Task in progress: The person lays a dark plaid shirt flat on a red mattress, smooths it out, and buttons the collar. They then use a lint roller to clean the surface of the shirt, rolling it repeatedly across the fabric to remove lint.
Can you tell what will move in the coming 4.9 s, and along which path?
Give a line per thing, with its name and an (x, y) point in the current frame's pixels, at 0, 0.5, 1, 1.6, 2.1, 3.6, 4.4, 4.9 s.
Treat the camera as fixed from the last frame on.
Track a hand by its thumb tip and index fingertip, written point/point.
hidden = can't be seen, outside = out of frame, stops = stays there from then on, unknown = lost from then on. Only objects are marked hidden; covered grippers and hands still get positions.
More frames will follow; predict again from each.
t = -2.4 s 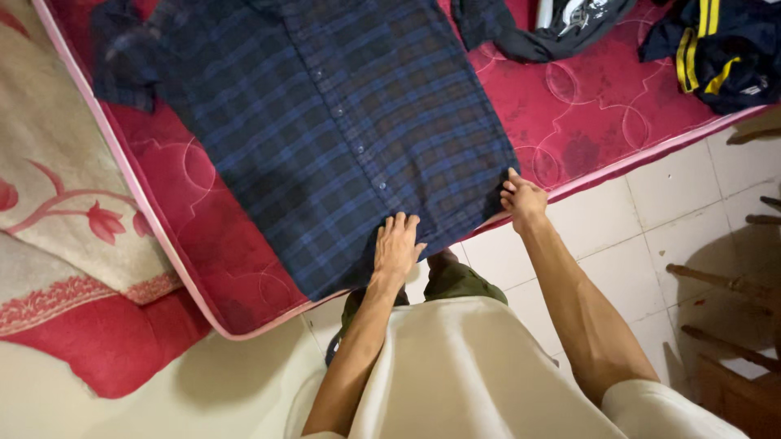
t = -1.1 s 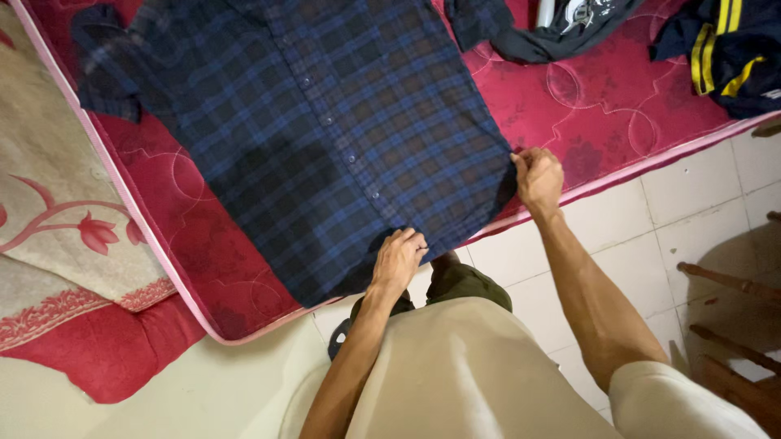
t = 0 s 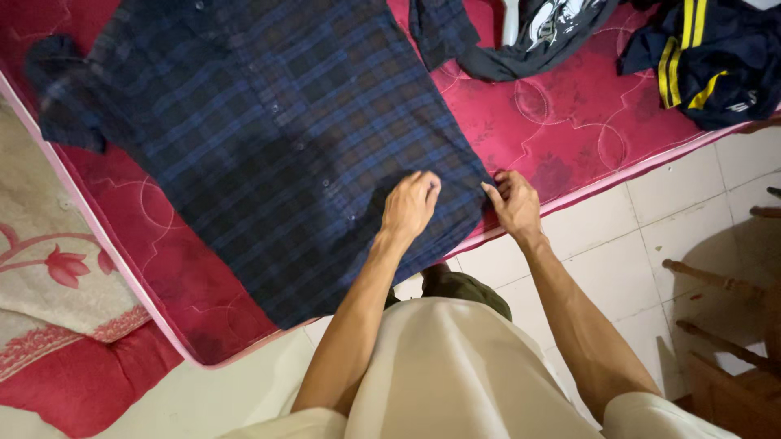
dark blue plaid shirt: (293, 128) (276, 124) (287, 110) (284, 111) (279, 100) (276, 92) (278, 88) (282, 96)
left hand: (436, 188)/(434, 186) (445, 110)/(430, 110) (439, 102)/(434, 112) (447, 128)/(445, 110) (471, 165)/(444, 113) (385, 41)/(396, 21) (408, 40)/(392, 19) (424, 56)/(396, 21)
right hand: (484, 184)/(498, 179) (483, 191)/(493, 193) (481, 190)/(492, 194) (484, 191)/(496, 192) (450, 106)/(451, 94) (436, 88)/(441, 82) (431, 88)/(442, 92) (444, 123)/(461, 121)

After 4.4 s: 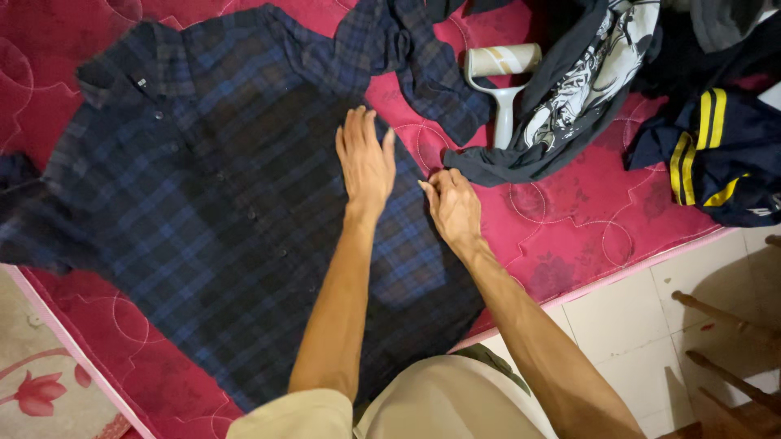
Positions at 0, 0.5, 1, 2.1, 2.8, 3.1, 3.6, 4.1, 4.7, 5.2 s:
dark blue plaid shirt: (254, 207) (255, 212) (253, 212) (245, 215) (244, 215) (278, 208) (304, 194) (318, 185) (309, 182) (309, 183)
left hand: (392, 132)/(373, 112) (412, 147)/(377, 113) (459, 253)/(446, 214) (463, 278)/(459, 244) (471, 277)/(461, 242) (402, 331)/(385, 308) outside (276, 419)/(278, 420) (298, 406)/(280, 399) (295, 412)/(278, 410)
right hand: (423, 183)/(435, 185) (440, 220)/(459, 217) (459, 237)/(471, 228) (451, 314)/(472, 266) (466, 325)/(496, 290) (452, 327)/(474, 287) (431, 331)/(463, 276) (426, 335)/(443, 293) (384, 382)/(371, 375) (394, 375)/(384, 369)

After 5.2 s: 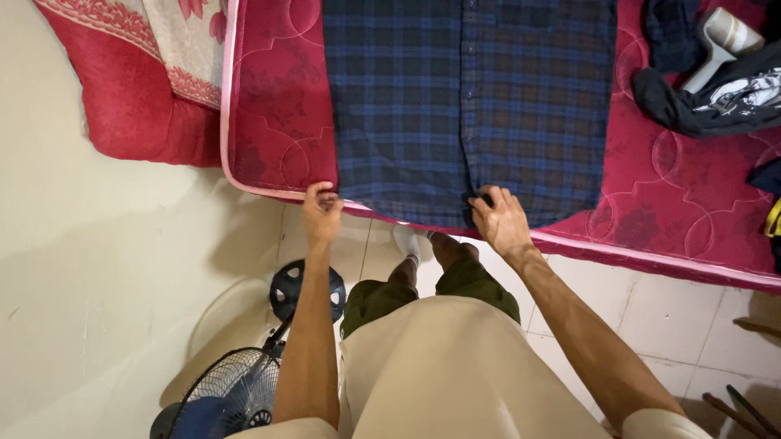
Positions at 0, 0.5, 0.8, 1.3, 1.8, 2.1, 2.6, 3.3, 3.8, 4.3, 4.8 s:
left hand: (339, 201)/(331, 187) (332, 184)/(329, 188) (331, 187)/(320, 178) (432, 210)/(433, 187) (449, 188)/(442, 184) (461, 167)/(446, 178) (492, 4)/(484, 7) outside outside outside outside
right hand: (476, 210)/(472, 200) (472, 209)/(471, 200) (476, 207)/(473, 187) (465, 212)/(468, 195) (559, 174)/(577, 170) (580, 169)/(577, 182) (600, 32)/(598, 41) outside outside outside outside

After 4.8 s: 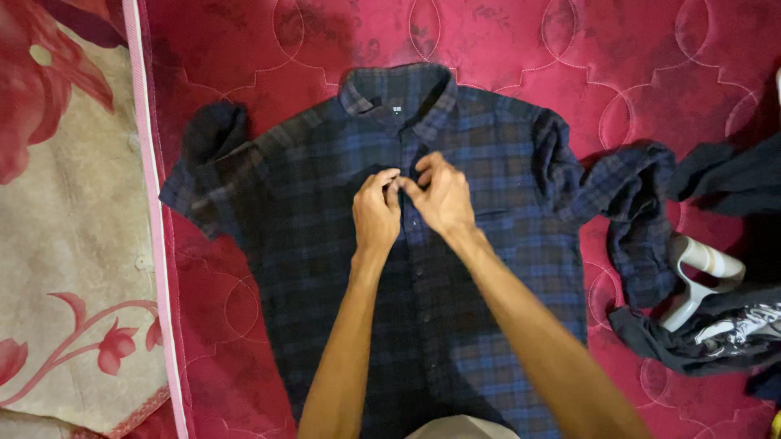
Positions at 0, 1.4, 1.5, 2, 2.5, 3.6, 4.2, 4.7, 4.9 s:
dark blue plaid shirt: (420, 256) (420, 257) (421, 257) (421, 259) (421, 258) (424, 258) (423, 273) (413, 267) (414, 265)
left hand: (391, 181)/(394, 169) (402, 175)/(398, 176) (402, 176)/(397, 177) (411, 176)/(399, 183) (402, 174)/(393, 176) (401, 174)/(390, 166) (316, 239)/(287, 215) (184, 242)/(165, 236) (191, 213)/(121, 206)
right hand: (402, 180)/(422, 168) (418, 187)/(414, 178) (419, 188)/(415, 179) (413, 181)/(414, 178) (406, 192)/(412, 182) (419, 174)/(419, 175) (383, 224)/(395, 179) (354, 189)/(372, 137) (350, 186)/(369, 134)

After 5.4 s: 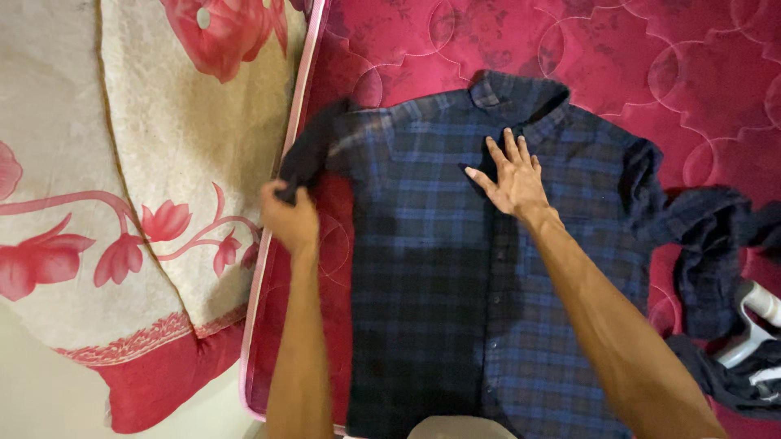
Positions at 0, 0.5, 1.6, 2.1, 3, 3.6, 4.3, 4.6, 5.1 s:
dark blue plaid shirt: (498, 259) (515, 268) (543, 281) (545, 276) (562, 269) (532, 275) stops
white lint roller: (757, 327) (757, 327) (757, 327) (757, 327) (757, 327) (757, 327) outside (770, 343) (625, 319)
left hand: (301, 192)/(284, 186) (364, 241)/(333, 227) (654, 228)/(664, 186) (688, 218)/(690, 166) (711, 255)/(715, 205) (709, 247)/(699, 192) (648, 265)/(635, 220) (613, 309)/(599, 265) (590, 321)/(574, 276)
right hand: (468, 173)/(491, 137) (534, 208)/(567, 175) (698, 219)/(723, 194) (736, 239)/(763, 215) outside outside outside outside (679, 387)/(711, 365)

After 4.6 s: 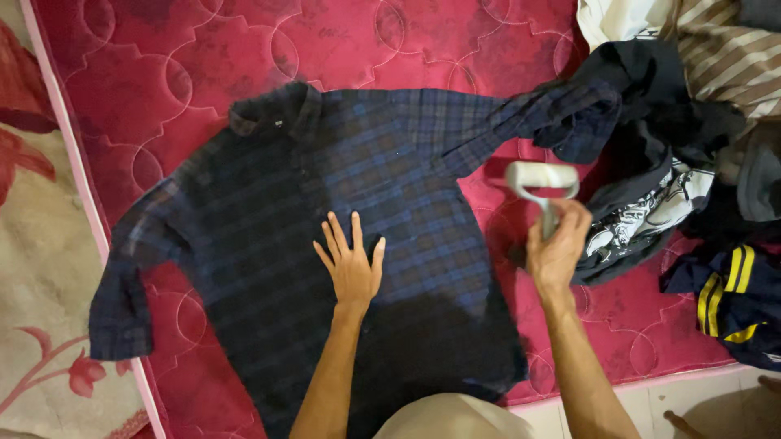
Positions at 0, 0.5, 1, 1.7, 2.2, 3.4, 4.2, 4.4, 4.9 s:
white lint roller: (543, 196) (440, 245) (438, 240) (448, 260) (442, 239) (448, 246) (439, 279) (442, 267) (460, 247)
dark gray garment with white print: (641, 210) (641, 210) (641, 210) (641, 210) (641, 210) (641, 210) (641, 210) (641, 210) (638, 234)
left hand: (384, 241)/(354, 213) (383, 259)/(351, 231) (381, 260)/(350, 232) (381, 261)/(350, 232) (381, 268)/(350, 235) (438, 271)/(439, 236) (426, 305)/(430, 269) (430, 293)/(434, 259) (445, 273)/(450, 240)
right hand: (539, 221)/(558, 200) (441, 276)/(445, 245) (445, 264)/(450, 248) (454, 282)/(463, 265) (442, 261)/(457, 244) (471, 283)/(477, 263) (485, 299)/(487, 286) (484, 301)/(486, 286) (555, 270)/(592, 258)

